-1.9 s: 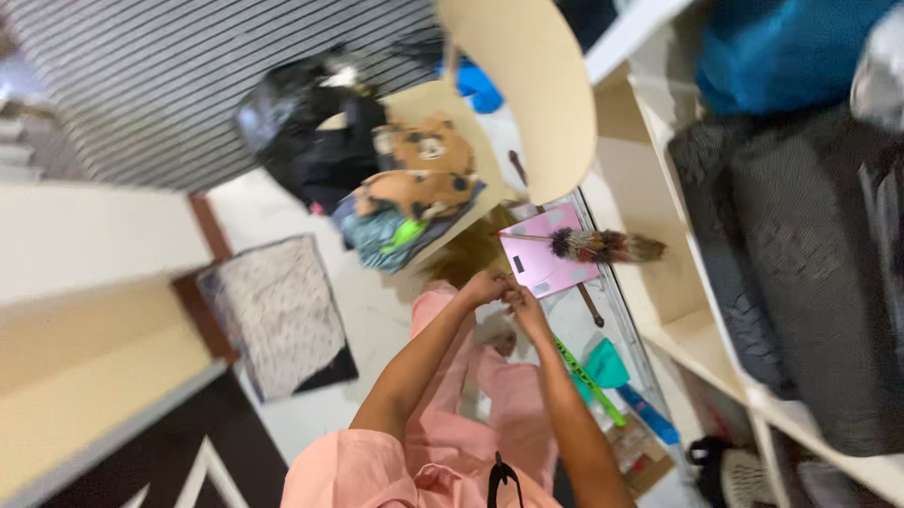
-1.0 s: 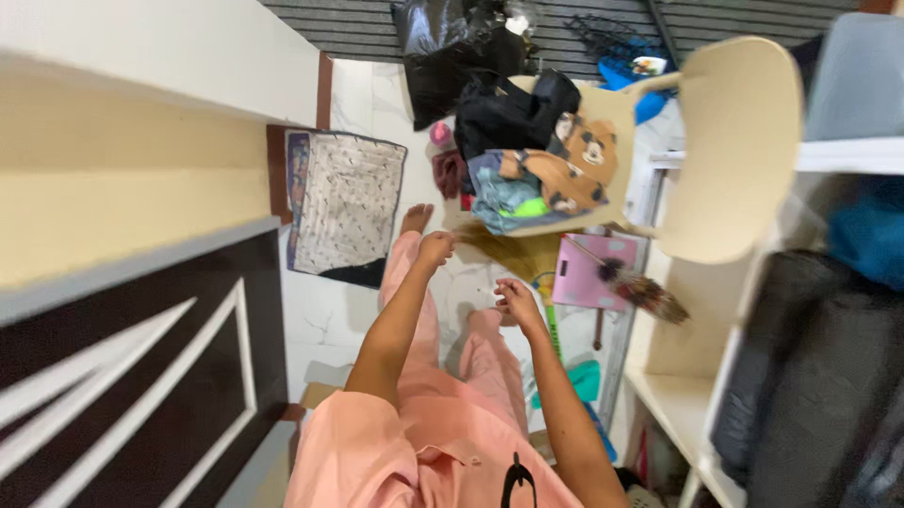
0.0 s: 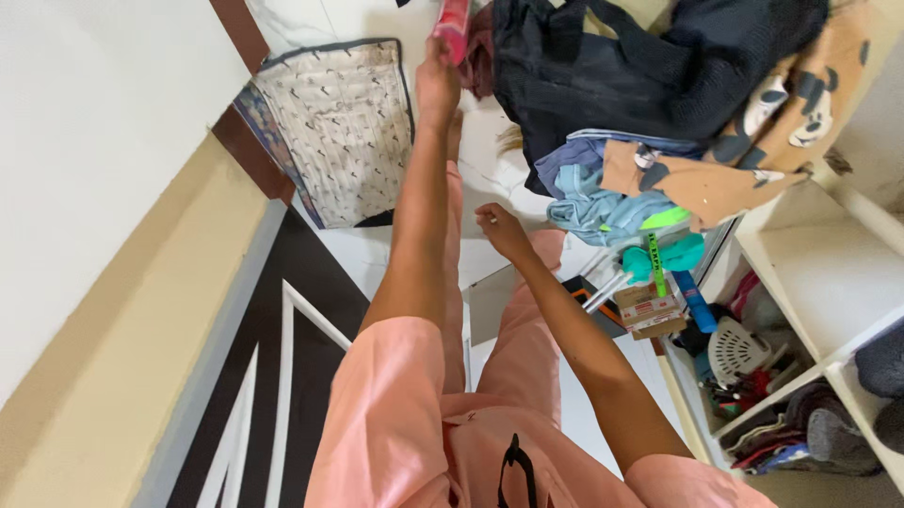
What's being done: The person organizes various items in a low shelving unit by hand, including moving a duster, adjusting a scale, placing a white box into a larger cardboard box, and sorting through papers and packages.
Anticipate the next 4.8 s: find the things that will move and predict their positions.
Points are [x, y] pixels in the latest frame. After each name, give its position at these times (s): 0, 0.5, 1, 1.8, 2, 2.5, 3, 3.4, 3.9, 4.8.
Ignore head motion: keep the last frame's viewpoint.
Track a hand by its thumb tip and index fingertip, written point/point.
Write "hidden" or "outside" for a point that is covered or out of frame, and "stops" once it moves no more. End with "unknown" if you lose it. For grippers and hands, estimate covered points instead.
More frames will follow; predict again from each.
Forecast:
pink spray bottle: [452, 28] [455, 130] [505, 134] [603, 110] [622, 87] [610, 125] [620, 130] [628, 137] [634, 142] [603, 58]
feather duster: outside outside outside outside outside [575, 72] [540, 81] stops
left hand: [444, 50]/[443, 32] [458, 172]/[464, 147] [487, 200]/[486, 187] [516, 89]/[521, 75] [551, 62]/[568, 31] [508, 63]/[513, 49] [559, 142]/[612, 121] [596, 157]/[632, 129] [592, 158]/[633, 135] [607, 61]/[619, 38]
right hand: [479, 219]/[479, 215] [464, 199]/[484, 164] [473, 184]/[479, 163] [582, 122]/[596, 119] [612, 91]/[622, 88] [619, 114]/[624, 120] [628, 122]/[629, 125] [630, 132]/[628, 140] [631, 145]/[631, 147] [607, 80]/[622, 85]

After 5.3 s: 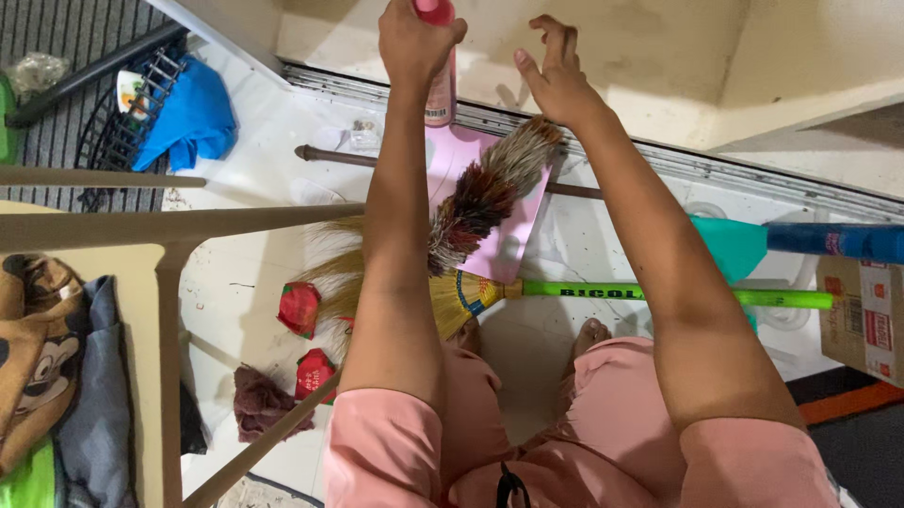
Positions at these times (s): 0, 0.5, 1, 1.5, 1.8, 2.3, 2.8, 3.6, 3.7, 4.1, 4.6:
pink spray bottle: [439, 71] [421, 85] [523, 75] [610, 124] [608, 129] [594, 79] [615, 29] [635, 81] [630, 95] [526, 63] [437, 82]
left hand: [459, 25]/[426, 0] [439, 44]/[404, 20] [531, 97]/[533, 38] [595, 160]/[628, 104] [595, 163]/[628, 110] [602, 107]/[631, 13] [651, 59]/[709, 7] [677, 127]/[724, 86] [674, 126]/[724, 81] [560, 54]/[542, 18] [465, 41]/[435, 17]
right hand: [519, 55]/[534, 21] [520, 72]/[533, 45] [570, 136]/[583, 127] [636, 150]/[644, 148] [632, 146]/[646, 143] [605, 131]/[616, 124] [584, 121]/[593, 96] [635, 66]/[632, 60] [607, 77]/[614, 69] [589, 125]/[598, 117] [559, 130]/[566, 120]

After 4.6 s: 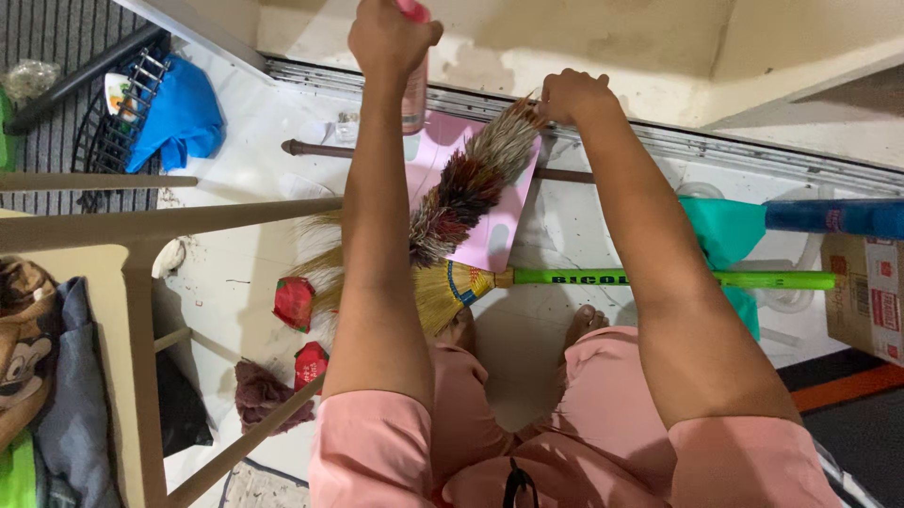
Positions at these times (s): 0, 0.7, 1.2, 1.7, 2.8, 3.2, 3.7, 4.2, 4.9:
pink spray bottle: [414, 73] [418, 72] [330, 85] [329, 91] [276, 123] [297, 130] [305, 97] stops
left hand: [435, 29]/[403, 6] [429, 52]/[382, 11] [344, 81]/[283, 54] [342, 77]/[290, 65] [276, 103]/[227, 100] [304, 115]/[242, 115] [389, 132]/[372, 132] [411, 133]/[407, 117] [461, 137]/[454, 109]
right hand: [542, 115]/[550, 104] [521, 113]/[525, 95] [478, 131]/[476, 113] [475, 139]/[474, 124] [459, 150]/[459, 140] [452, 169]/[452, 157] [468, 158]/[464, 143] [464, 174]/[454, 139] [477, 165]/[462, 142]

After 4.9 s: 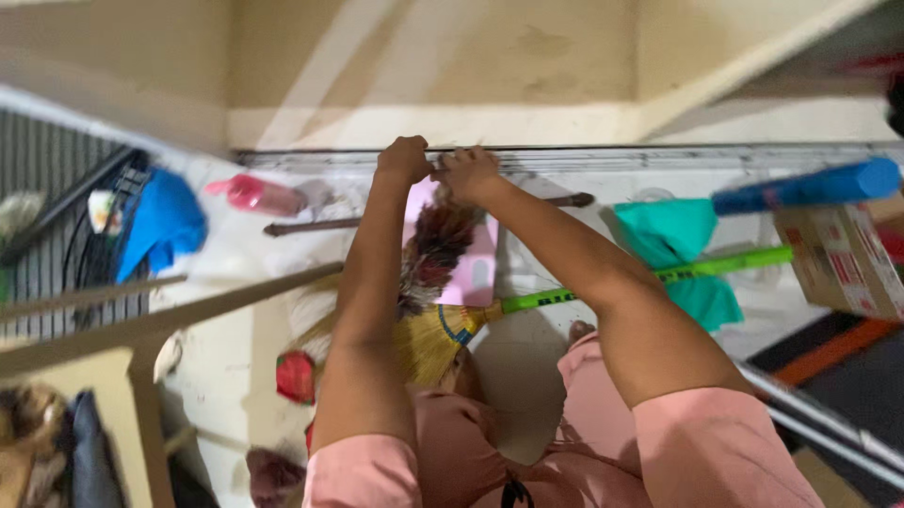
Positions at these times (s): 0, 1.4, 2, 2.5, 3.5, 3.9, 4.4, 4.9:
bundle of white rods: [819, 418] [819, 418] [819, 418] [819, 418] [819, 418] [819, 418] [824, 427] [808, 400]
left hand: [433, 172]/[422, 148] [792, 288]/[801, 289] [727, 444]/[702, 431] outside outside/[750, 467] [732, 499]/[719, 441] [675, 350]/[703, 310] [678, 292]/[689, 282]
right hand: [453, 195]/[435, 176] [704, 320]/[701, 309] outside outside outside [648, 433]/[633, 415] [682, 391]/[670, 378] [735, 400]/[743, 394]

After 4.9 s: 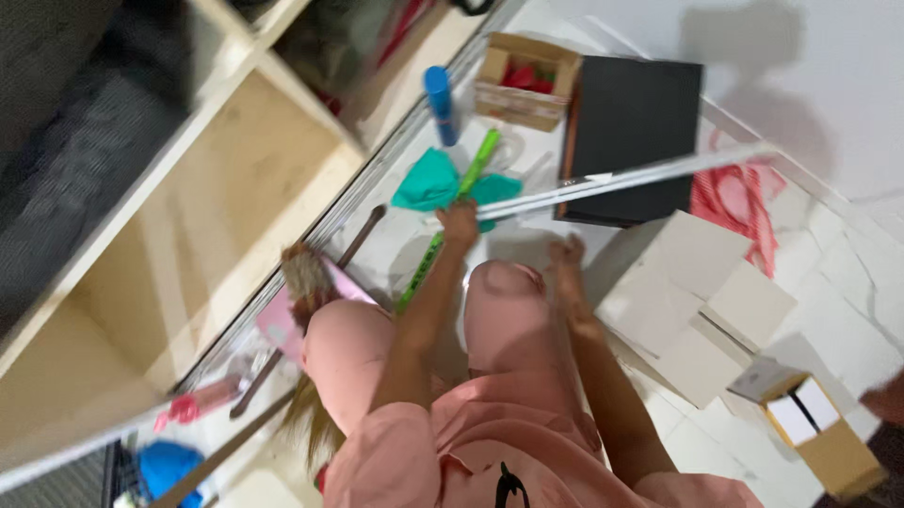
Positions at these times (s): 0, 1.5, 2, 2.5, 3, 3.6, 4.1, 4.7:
feather duster: [309, 285] [309, 285] [309, 285] [309, 285] [309, 285] [285, 307] [266, 216] [228, 193]
bundle of white rods: [607, 183] [211, 196] [190, 194] [182, 173] hidden hidden [173, 184] hidden
left hand: [474, 216]/[473, 203] [232, 288]/[187, 283] [223, 287]/[191, 288] [239, 284]/[203, 293] [235, 285]/[201, 292] [254, 278]/[242, 279] [329, 306]/[313, 298] [291, 256]/[285, 251]
right hand: [556, 239]/[569, 224] [203, 192]/[209, 190] [210, 167]/[211, 174] [175, 169]/[181, 178] [186, 179]/[183, 173] [289, 312]/[285, 303] [263, 235]/[267, 226] [290, 210]/[290, 200]

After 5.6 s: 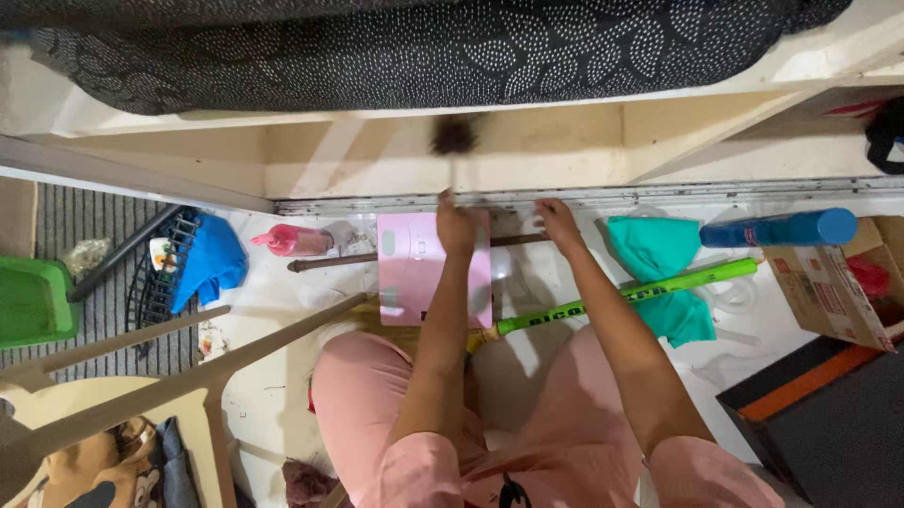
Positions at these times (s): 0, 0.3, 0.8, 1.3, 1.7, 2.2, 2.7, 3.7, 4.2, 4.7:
feather duster: [453, 137] [411, 130] [453, 132] [600, 271] [784, 468] [832, 455] outside stops
small brown box of red packets: [840, 282] [840, 282] [840, 282] [840, 282] [840, 282] [840, 282] [840, 282] [871, 301] [861, 317] outside
black box with orange stripe: [822, 421] [822, 421] [822, 421] [822, 421] [822, 421] [822, 421] [822, 421] [822, 421] [823, 452] outside
left hand: [461, 206]/[451, 187] [425, 191]/[411, 168] [482, 191]/[469, 191] [586, 331]/[579, 321] [674, 408]/[661, 393] [734, 410]/[737, 402] [815, 405]/[839, 399] [886, 281]/[899, 250] [880, 291]/[897, 262] outside
right hand: [537, 205]/[534, 203] [510, 200]/[506, 198] [513, 199]/[506, 204] [641, 293]/[617, 285] outside/[800, 475] [822, 463]/outside [865, 418]/outside outside outside outside

